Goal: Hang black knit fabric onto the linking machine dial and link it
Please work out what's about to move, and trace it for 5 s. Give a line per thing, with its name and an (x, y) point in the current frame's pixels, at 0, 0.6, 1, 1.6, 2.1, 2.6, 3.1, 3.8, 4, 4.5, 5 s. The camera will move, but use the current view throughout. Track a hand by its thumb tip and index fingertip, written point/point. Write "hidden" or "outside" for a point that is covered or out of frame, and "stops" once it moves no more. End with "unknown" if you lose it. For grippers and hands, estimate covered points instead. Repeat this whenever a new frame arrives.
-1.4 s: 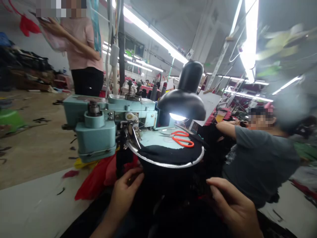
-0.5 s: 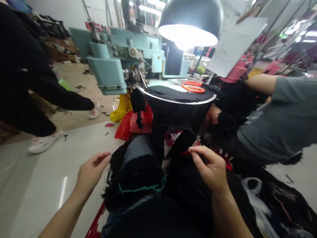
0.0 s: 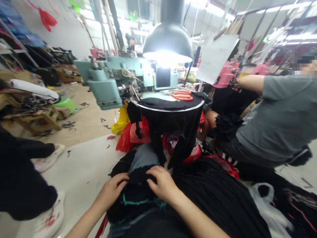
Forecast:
black knit strip with green edge: (138, 180) (145, 161) (181, 169) (175, 168) (180, 170) (179, 173) (179, 175) stops
left hand: (129, 180)/(130, 178) (125, 162)/(125, 161) (157, 154)/(151, 140) (176, 165)/(170, 151) (180, 168)/(177, 165) (180, 171)/(176, 165) (177, 167)/(177, 168) (174, 167)/(174, 167) (174, 167)/(173, 166) (172, 164)/(170, 165) (171, 163)/(170, 165)
right hand: (148, 181)/(144, 173) (165, 158)/(169, 161) (206, 179)/(207, 185) (179, 166)/(179, 166) (183, 167)/(184, 168) (181, 166)/(180, 168) (184, 165)/(184, 173) (183, 163)/(185, 172) (182, 163)/(184, 172) (182, 162)/(183, 170) (177, 171)/(178, 171)

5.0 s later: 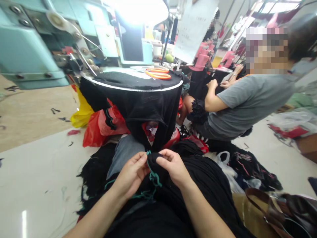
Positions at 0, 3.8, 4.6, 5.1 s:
black knit garment: (144, 104) (144, 104) (124, 109) (123, 107)
left hand: (148, 155)/(147, 157) (80, 103)/(84, 103) (92, 92)/(97, 95) (87, 84)/(95, 91)
right hand: (156, 162)/(157, 161) (162, 118)/(154, 111) (109, 113)/(118, 104) (108, 110)/(117, 97)

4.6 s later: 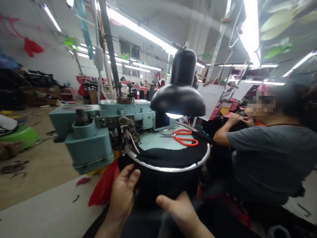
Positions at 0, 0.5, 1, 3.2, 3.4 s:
black knit garment: (163, 182) (163, 181) (163, 179) (172, 176) (176, 175)
left hand: (139, 168)/(138, 165) (139, 165)/(140, 164) (140, 163)/(140, 163) (143, 154)/(140, 150) (142, 157)/(138, 152)
right hand: (157, 199)/(157, 176) (154, 192)/(157, 169) (164, 183)/(168, 166) (220, 156)/(218, 154) (191, 136)/(187, 127)

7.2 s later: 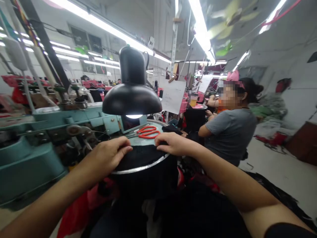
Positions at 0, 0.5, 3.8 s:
right hand: (157, 146)/(155, 146) (167, 145)/(164, 147) unknown

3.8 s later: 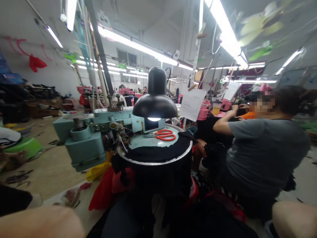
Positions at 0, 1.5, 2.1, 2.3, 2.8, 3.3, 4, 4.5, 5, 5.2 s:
red-handled scissors: (162, 135) (162, 135) (162, 135) (162, 135) (162, 135) (162, 136) (193, 137) (194, 182) (193, 182) (201, 192)
black knit garment: (158, 175) (160, 180) (173, 177) (174, 175) (172, 175) (165, 170) (164, 170) (169, 169) stops

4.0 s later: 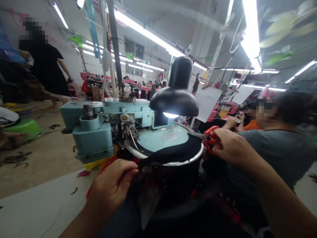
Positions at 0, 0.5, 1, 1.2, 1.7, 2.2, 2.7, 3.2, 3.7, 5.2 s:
red-handled scissors: (208, 139) (212, 189) (210, 189) (222, 202) (219, 170) (214, 162) (198, 193) (194, 190) (200, 161) (205, 156)
black knit garment: (168, 169) (173, 168) (171, 167) (172, 169) (175, 166) (177, 169) (176, 168) (176, 169) (172, 178) (173, 173)
left hand: (135, 171)/(136, 171) (182, 211)/(185, 205) (180, 194)/(174, 191) (174, 186)/(168, 190) (186, 173)/(177, 153) (187, 164)/(180, 167) (185, 164)/(175, 158) (186, 161)/(177, 160) (189, 169)/(178, 162) (179, 164)/(165, 151)
right hand: (215, 145)/(210, 140) (189, 188)/(198, 190) (186, 187)/(193, 191) (194, 189)/(204, 193) (194, 169)/(203, 172) (197, 160)/(201, 163) (185, 197)/(199, 194) (183, 193)/(194, 190) (187, 159)/(195, 159) (190, 157)/(199, 158)

